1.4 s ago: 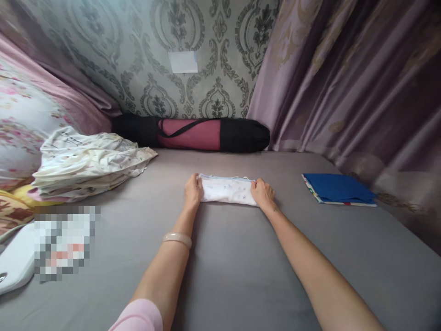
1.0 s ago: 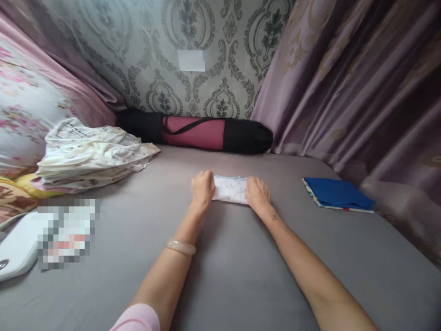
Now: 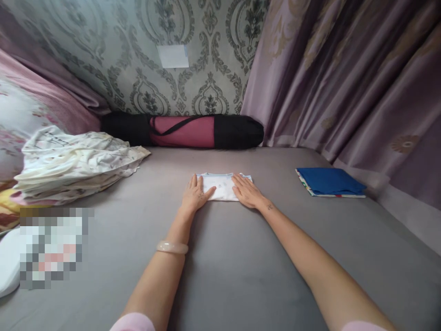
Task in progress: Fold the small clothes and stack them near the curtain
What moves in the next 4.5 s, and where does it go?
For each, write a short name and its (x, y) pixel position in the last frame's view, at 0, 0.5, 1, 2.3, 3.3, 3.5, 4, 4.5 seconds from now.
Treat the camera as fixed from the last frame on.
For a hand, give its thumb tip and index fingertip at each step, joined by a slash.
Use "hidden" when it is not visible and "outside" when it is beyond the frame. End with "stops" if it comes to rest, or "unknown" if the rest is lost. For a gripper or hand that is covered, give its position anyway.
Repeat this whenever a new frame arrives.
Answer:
left hand: (213, 188)/(202, 177) (205, 185)/(200, 177) (199, 180)/(198, 175) (191, 180)/(194, 175) (196, 175)/(200, 170) (212, 182)/(216, 174) (213, 182)/(211, 174) (206, 182)/(201, 175)
right hand: (233, 188)/(231, 177) (248, 186)/(249, 177) (235, 188)/(235, 177) (205, 186)/(203, 177) (205, 181)/(204, 172) (221, 182)/(221, 172) (228, 185)/(229, 174) (237, 183)/(240, 175)

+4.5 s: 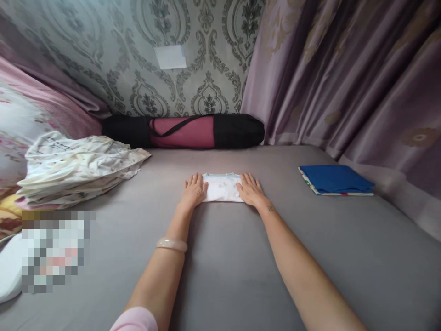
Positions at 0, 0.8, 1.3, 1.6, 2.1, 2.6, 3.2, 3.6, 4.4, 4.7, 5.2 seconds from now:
white baby garment with blue trim: (223, 188) (224, 187) (224, 175) (224, 186) (225, 194) (224, 194) (221, 195) (222, 194) (225, 195) stops
left hand: (207, 183)/(202, 175) (200, 180)/(202, 175) (196, 167)/(198, 165) (197, 190)/(201, 189) (205, 184)/(205, 187) (214, 189)/(211, 181) (210, 190)/(200, 180) (205, 188)/(200, 180) (217, 192)/(211, 183) (215, 188)/(212, 179) (201, 180)/(204, 177)
right hand: (239, 183)/(242, 174) (245, 178)/(242, 174) (252, 167)/(249, 165) (254, 184)/(248, 183) (246, 183)/(244, 188) (221, 194)/(219, 182) (233, 188)/(237, 179) (236, 188)/(239, 179) (236, 189)/(238, 180) (229, 188)/(228, 177) (217, 193)/(216, 180)

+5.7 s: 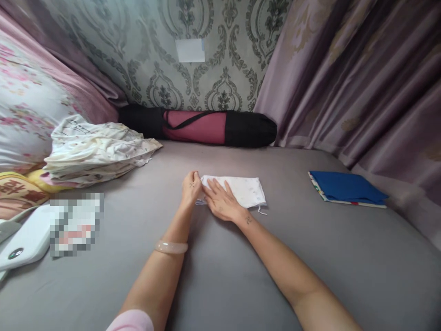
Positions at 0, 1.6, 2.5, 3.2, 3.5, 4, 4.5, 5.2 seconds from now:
white baby garment with blue trim: (232, 191) (234, 192) (263, 195) (386, 187) (379, 185) (362, 186) (362, 186) (313, 177)
left hand: (196, 174)/(200, 174) (203, 187)/(199, 190) (221, 178)/(212, 179) (329, 172)/(326, 171) (334, 184)/(331, 176) (326, 190)/(323, 182) (321, 190)/(324, 180) (253, 186)/(246, 174)
right hand: (207, 198)/(204, 186) (256, 186)/(263, 194) (265, 189)/(266, 189) (398, 189)/(389, 185) (394, 188)/(383, 180) (379, 194)/(371, 186) (365, 183)/(362, 179) (325, 177)/(332, 174)

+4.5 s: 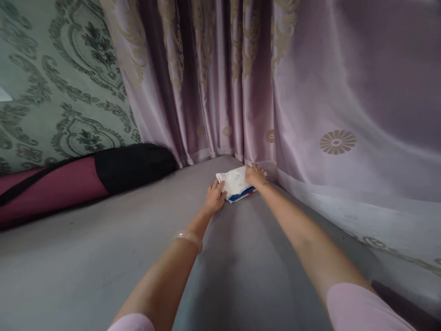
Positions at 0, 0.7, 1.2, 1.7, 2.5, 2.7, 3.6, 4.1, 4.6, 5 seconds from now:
white baby garment with blue trim: (238, 180) (217, 194) stops
left hand: (225, 193)/(225, 182) (159, 228)/(152, 215) (46, 302)/(37, 287) (34, 306)/(27, 289) outside unknown
right hand: (248, 172)/(247, 169) (222, 180)/(229, 174) unknown

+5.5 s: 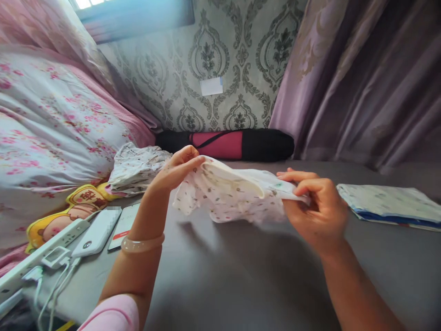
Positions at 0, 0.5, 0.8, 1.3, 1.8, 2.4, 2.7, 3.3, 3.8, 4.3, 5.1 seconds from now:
patterned long-sleeved baby shirt: (233, 193) (249, 212) (249, 212) (250, 207) (250, 206) (250, 198) (246, 204) (249, 201) (249, 201) (254, 182) (270, 198)
left hand: (207, 161)/(197, 163) (229, 187)/(229, 184) (225, 191)/(225, 186) (226, 194)/(225, 183) (228, 188)/(226, 187) (223, 177)/(220, 180) (227, 184)/(222, 187) (226, 178)/(224, 179) (228, 169)/(225, 169) (229, 144)/(225, 145) (242, 161)/(239, 160)
right hand: (279, 189)/(288, 189) (270, 213)/(263, 206) (265, 207)/(269, 215) (272, 195)/(273, 197) (273, 193)/(274, 196) (283, 188)/(282, 190) (286, 197)/(286, 199) (282, 195)/(284, 197) (278, 180)/(277, 178) (298, 152)/(296, 152) (300, 183)/(293, 181)

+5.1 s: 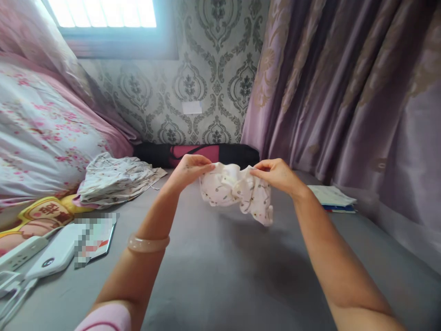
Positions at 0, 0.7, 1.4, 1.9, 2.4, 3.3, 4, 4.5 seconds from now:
patterned long-sleeved baby shirt: (234, 188) (232, 199) (225, 185) (221, 231) (223, 262) (222, 225) (225, 219) (223, 218)
left hand: (216, 164)/(214, 165) (211, 164)/(210, 165) (203, 158)/(202, 154) (174, 181)/(178, 175) (208, 208)/(207, 212) (210, 189)/(208, 192) (223, 192)/(225, 189) (247, 201)/(246, 196)
right hand: (251, 177)/(250, 179) (247, 167)/(248, 169) (254, 161)/(254, 160) (273, 187)/(270, 182) (246, 211)/(246, 213) (239, 194)/(240, 195) (253, 183)/(250, 195) (261, 202)/(267, 208)

